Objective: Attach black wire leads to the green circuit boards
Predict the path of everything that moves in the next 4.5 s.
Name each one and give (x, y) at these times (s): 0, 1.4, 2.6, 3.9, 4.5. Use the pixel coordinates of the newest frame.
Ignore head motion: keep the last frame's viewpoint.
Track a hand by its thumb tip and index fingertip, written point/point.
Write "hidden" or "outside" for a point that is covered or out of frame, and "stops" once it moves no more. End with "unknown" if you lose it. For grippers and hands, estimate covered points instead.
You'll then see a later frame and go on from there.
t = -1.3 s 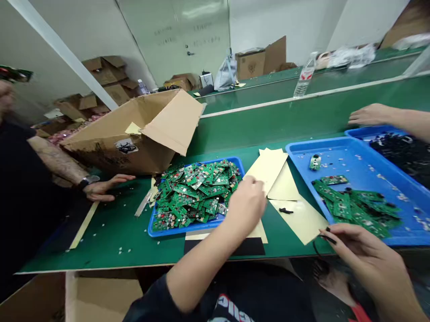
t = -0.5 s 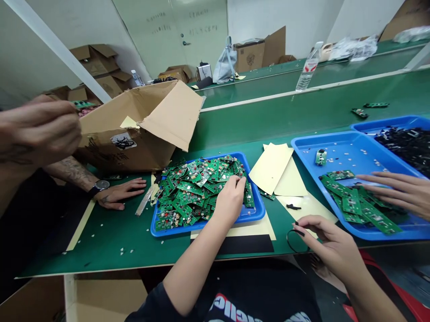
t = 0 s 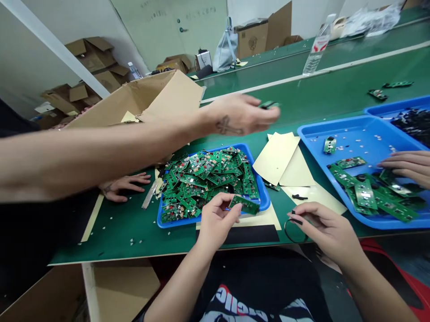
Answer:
thin black strip: (286, 229) (275, 245) (276, 224) (275, 225) (279, 210)
green circuit board: (245, 205) (253, 220) (249, 209) (264, 221) (264, 214)
left hand: (241, 204)/(241, 201) (267, 228)/(262, 217) (256, 212)/(253, 209) (264, 211)/(271, 204) (262, 208)/(267, 212)
right hand: (291, 217)/(292, 216) (271, 222)/(266, 224) (286, 216)/(279, 220) (274, 213)/(273, 224) (274, 213)/(278, 207)

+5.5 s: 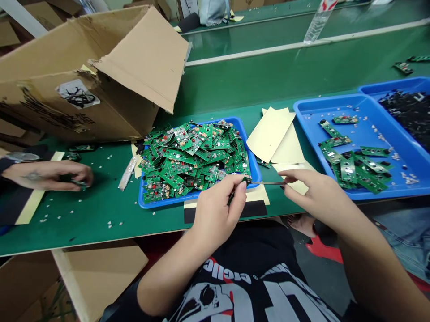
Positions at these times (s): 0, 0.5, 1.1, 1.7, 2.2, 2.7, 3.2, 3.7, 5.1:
thin black strip: (272, 183) (277, 190) (298, 209) (264, 185) (263, 191) (266, 194) (279, 191) (289, 205) (266, 179)
green circuit board: (242, 182) (218, 173) (214, 191) (239, 186) (248, 200) (244, 201) (240, 168) (237, 159) (266, 149)
left hand: (244, 186)/(249, 186) (222, 170)/(226, 171) (219, 170)/(222, 180) (245, 183)/(242, 179) (256, 198)/(253, 199) (259, 225)/(265, 195) (241, 168)/(231, 160) (259, 187)/(238, 175) (265, 168)/(244, 157)
right hand: (286, 183)/(278, 177) (295, 195)/(284, 194) (305, 176)/(296, 166) (271, 188)/(257, 189) (269, 188)/(260, 190) (267, 187)/(257, 192) (263, 184)/(257, 185) (268, 194)/(258, 196) (275, 181)/(256, 179)

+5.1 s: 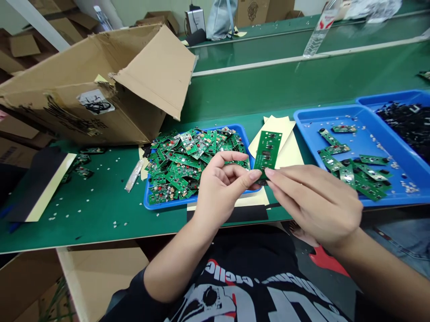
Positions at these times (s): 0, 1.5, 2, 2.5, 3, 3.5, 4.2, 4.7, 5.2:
thin black strip: (267, 182) (295, 231) (288, 213) (285, 204) (267, 191) (300, 207) (298, 191) (291, 213) (348, 196)
green circuit board: (267, 154) (263, 169) (268, 186) (252, 173) (247, 192) (251, 162) (252, 167) (254, 165) (274, 165)
left hand: (265, 171)/(247, 161) (275, 191)/(262, 152) (267, 185)/(266, 167) (254, 174)/(264, 162) (258, 190)/(258, 189) (210, 158)/(245, 146) (263, 197)/(261, 189) (264, 199)/(262, 191) (275, 195)/(268, 189)
right hand: (275, 184)/(258, 181) (280, 179)/(274, 183) (278, 170)/(273, 176) (277, 171)/(271, 173) (283, 187)/(259, 182) (276, 181)/(264, 181) (277, 188)/(266, 190) (272, 190)/(263, 196) (274, 195)/(268, 196)

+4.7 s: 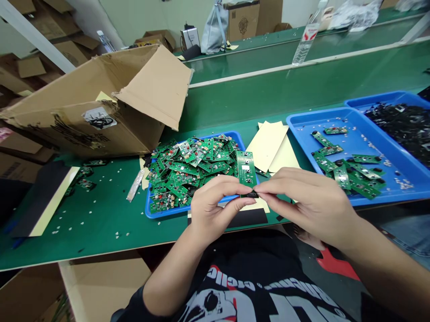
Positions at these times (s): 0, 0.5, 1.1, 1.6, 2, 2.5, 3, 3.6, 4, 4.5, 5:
thin black strip: (282, 215) (336, 196) (385, 180) (384, 188) (312, 178) (280, 183) (271, 178) (249, 178) (255, 197) (250, 179) (260, 180)
green circuit board: (247, 171) (266, 170) (322, 170) (352, 163) hidden hidden hidden hidden hidden hidden hidden
green circuit board: hidden hidden hidden hidden hidden hidden (229, 169) (235, 196) (236, 197) (237, 192) (236, 208)
left hand: (258, 203)/(255, 195) (268, 199)/(262, 193) (302, 168)/(310, 163) (361, 162)/(357, 145) (204, 165)/(206, 153) (216, 164)/(215, 165) (216, 155)/(219, 157) (239, 186)/(245, 171) (243, 185)/(251, 176) (245, 191)/(253, 181) (246, 196)/(240, 177)
right hand: (264, 194)/(257, 199) (267, 198)/(262, 199) (382, 178)/(384, 180) (375, 184)/(384, 186) (308, 178)/(310, 179) (281, 188)/(278, 186) (271, 180)/(267, 177) (253, 181)/(244, 178) (253, 180)/(242, 172) (252, 183)/(246, 178) (266, 182)/(262, 185)

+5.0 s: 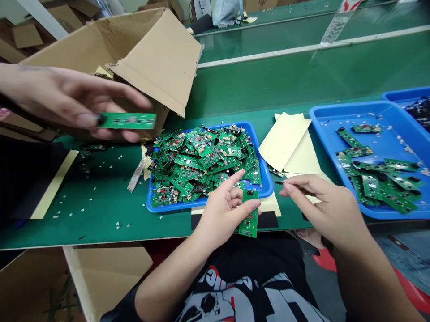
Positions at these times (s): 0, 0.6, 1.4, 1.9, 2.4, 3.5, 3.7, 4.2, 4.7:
thin black strip: (279, 183) (268, 194) (265, 191) (263, 187) (267, 194) (267, 203) (266, 202) (269, 202) (269, 210)
green circuit board: (249, 213) (263, 216) (263, 213) (260, 208) (259, 216) (262, 203) (259, 201) (249, 185) (259, 187)
left hand: (262, 202)/(254, 176) (264, 201)/(267, 182) (260, 197)/(266, 184) (258, 192)/(262, 177) (266, 201)/(267, 179) (274, 217)/(270, 203) (269, 210)/(262, 205) (268, 215)/(263, 208) (274, 221)/(268, 203)
right hand: (288, 187)/(281, 189) (271, 201)/(266, 200) (272, 200)/(265, 200) (269, 199)/(260, 192) (279, 201)/(264, 197) (274, 201)/(265, 205) (274, 204)/(264, 207) (282, 202)/(269, 206) (276, 207)/(273, 218)

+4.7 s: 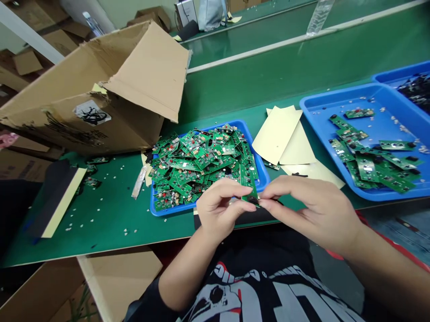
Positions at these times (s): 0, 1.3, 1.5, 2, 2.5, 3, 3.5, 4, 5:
thin black strip: (259, 202) (269, 197) (270, 198) (267, 199) (266, 185) (267, 176) (268, 189) (299, 179) (268, 192)
green circuit board: (247, 182) (250, 177) (252, 177) (260, 191) (263, 185) (257, 196) (255, 196) (257, 170) (257, 168)
left hand: (261, 211)/(256, 196) (257, 197)/(256, 200) (258, 198)/(257, 201) (271, 210)/(267, 190) (272, 201)/(262, 167) (253, 180)/(261, 167) (259, 189)/(264, 154) (240, 168)/(234, 151) (272, 205)/(275, 192)
right hand: (265, 199)/(263, 209) (277, 196)/(282, 208) (280, 193)/(282, 205) (274, 195)/(272, 205) (273, 183)/(269, 190) (276, 178)/(271, 184) (280, 185)/(259, 180) (280, 180)/(275, 185) (281, 191)/(272, 198)

